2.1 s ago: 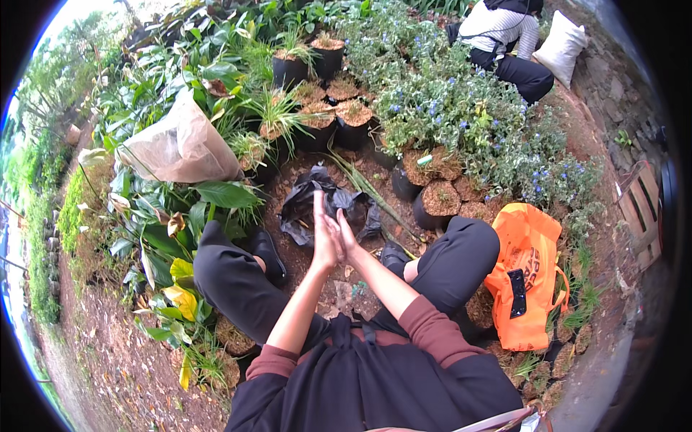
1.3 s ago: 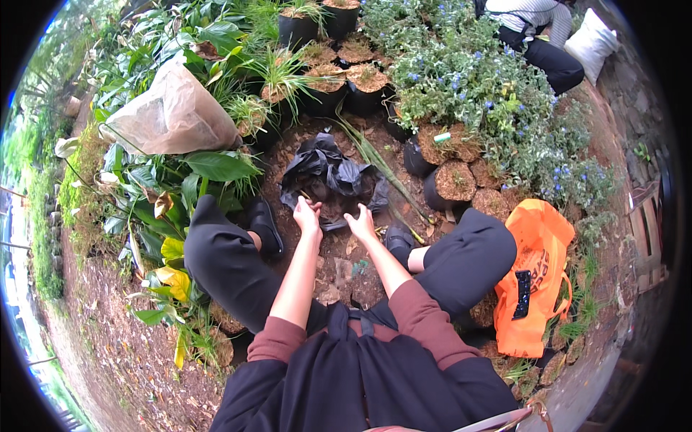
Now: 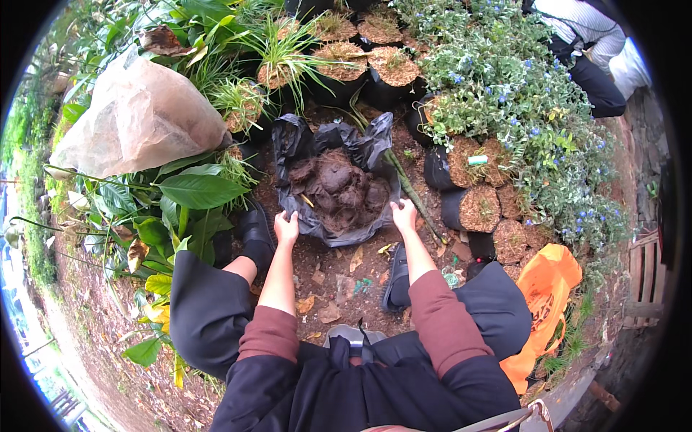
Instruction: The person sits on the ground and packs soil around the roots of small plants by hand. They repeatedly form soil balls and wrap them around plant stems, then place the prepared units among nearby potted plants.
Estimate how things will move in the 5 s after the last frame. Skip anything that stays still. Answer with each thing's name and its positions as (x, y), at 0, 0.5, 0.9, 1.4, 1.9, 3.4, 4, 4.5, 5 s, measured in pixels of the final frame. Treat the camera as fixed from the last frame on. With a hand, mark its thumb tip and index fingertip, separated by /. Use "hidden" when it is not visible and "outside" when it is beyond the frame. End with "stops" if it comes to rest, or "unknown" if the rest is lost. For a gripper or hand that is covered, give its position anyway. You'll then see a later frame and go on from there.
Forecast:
black plastic bag: (335, 181) (331, 165) (331, 169) (334, 177) (331, 177) (334, 178) (330, 172) stops
left hand: (298, 212)/(283, 209) (343, 217)/(335, 204) (341, 227)/(334, 217) (342, 239)/(334, 227) (341, 234)/(334, 233) (311, 211)/(305, 207) (327, 214)/(324, 205) stops
right hand: (389, 203)/(398, 197) (339, 220)/(348, 203) (346, 211)/(348, 202) (362, 236)/(368, 224) (357, 233)/(365, 226) (376, 209)/(378, 201) (351, 206)/(353, 200) (357, 201)/(357, 196) (356, 208)/(362, 198)

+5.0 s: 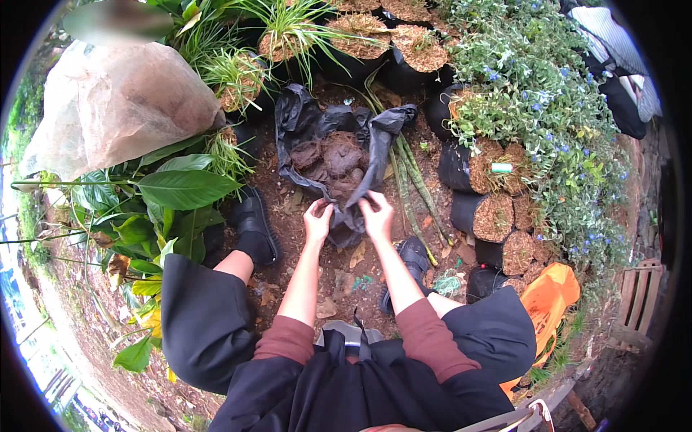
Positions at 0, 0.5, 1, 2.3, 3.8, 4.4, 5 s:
right hand: (363, 203)/(369, 192) (354, 201)/(362, 191) (385, 199)/(385, 195) (372, 189)/(371, 188) (370, 198)/(377, 187) (374, 197)/(381, 186) (363, 203)/(365, 192)

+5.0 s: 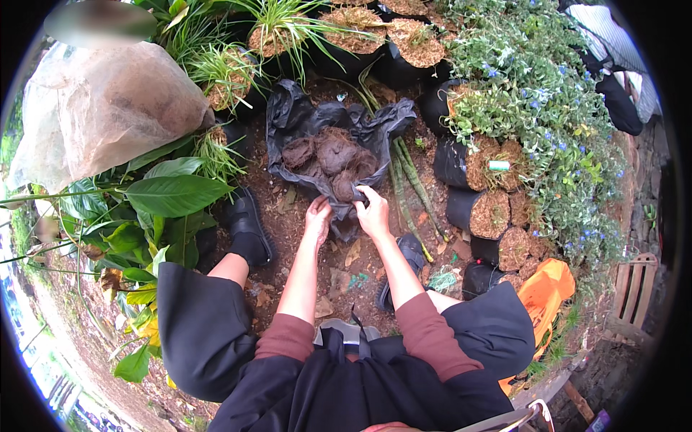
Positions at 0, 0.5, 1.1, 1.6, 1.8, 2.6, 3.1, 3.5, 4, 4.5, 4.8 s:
left hand: (331, 202)/(328, 193) (338, 196)/(333, 193) (341, 196)/(335, 195) (337, 196)/(334, 197) (335, 195)/(333, 195) (306, 205)/(307, 208) (280, 219)/(287, 211) (295, 214)/(292, 216) (276, 214)/(268, 217) (278, 208)/(259, 207) (278, 207)/(261, 205)
right hand: (357, 201)/(360, 189) (354, 198)/(356, 184) (362, 202)/(366, 195) (350, 200)/(350, 188) (347, 196)/(345, 179) (388, 198)/(393, 186) (404, 206)/(408, 207) (395, 215)/(404, 217) (412, 211)/(423, 207) (387, 178)/(391, 182) (387, 161)/(390, 154)

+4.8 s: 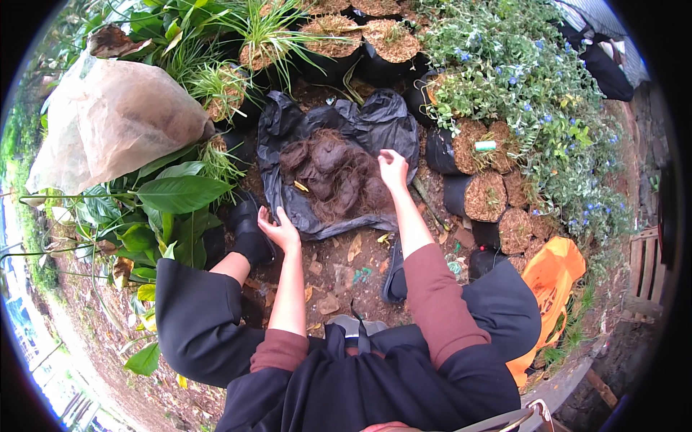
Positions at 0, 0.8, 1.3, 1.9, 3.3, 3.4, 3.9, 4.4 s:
brown fibrous soil clump: hidden (373, 167) (379, 160) (388, 215) (330, 198) (332, 203) (353, 196) (339, 213)
left hand: (278, 207)/(262, 207) (287, 202)/(271, 198) (326, 179)/(325, 147) (343, 230)/(357, 190) (344, 219)/(322, 187) (349, 223)/(328, 194) (334, 220)/(319, 176) (299, 210)/(297, 188)
right hand: (380, 156)/(382, 150) (382, 156)/(382, 151) (411, 142)/(408, 119) (423, 207)/(409, 176) (383, 230)/(382, 203) (374, 237)/(375, 209) (393, 222)/(385, 207) (393, 251)/(391, 219)

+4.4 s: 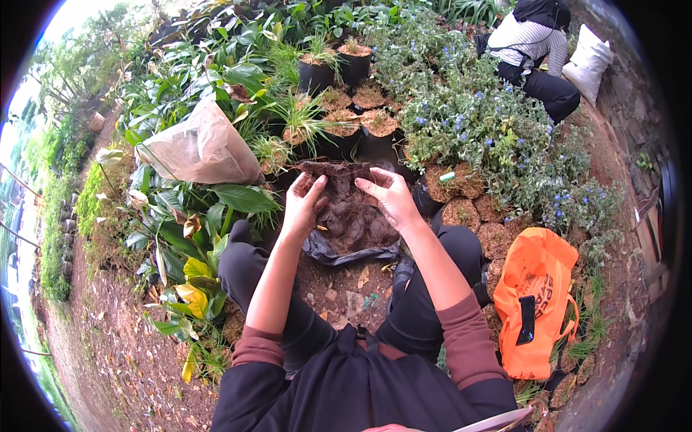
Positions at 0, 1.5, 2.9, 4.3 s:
brown fibrous soil clump: (337, 174) (344, 175) (299, 177) (338, 189)
left hand: (320, 178)/(319, 173) (335, 188)/(332, 180) (285, 181)/(282, 176) (335, 197)/(331, 184)
right hand: (360, 180)/(359, 171) (361, 182)/(364, 169) (369, 207)/(370, 189) (350, 185)/(346, 169)

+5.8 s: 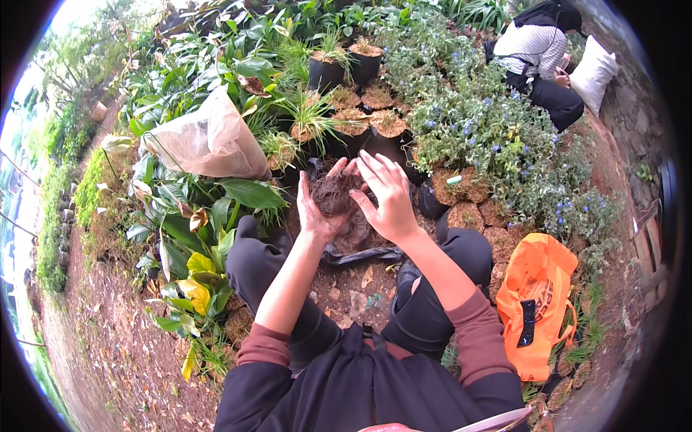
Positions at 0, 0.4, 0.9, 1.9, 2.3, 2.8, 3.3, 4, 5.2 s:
left hand: (303, 172)/(345, 159) (304, 170)/(344, 157) (304, 169)/(341, 160) (300, 170)/(343, 163) (304, 166)/(350, 163) (309, 172)/(347, 167) (299, 173)/(337, 166) (296, 172)/(334, 169) (304, 171)/(338, 161)
right hand: (353, 196)/(358, 165) (342, 207)/(343, 171) (336, 215)/(335, 176) (335, 217)/(333, 182) (342, 213)/(346, 173) (333, 222)/(333, 180) (326, 231)/(325, 193) (336, 226)/(332, 191) (317, 236)/(319, 193)

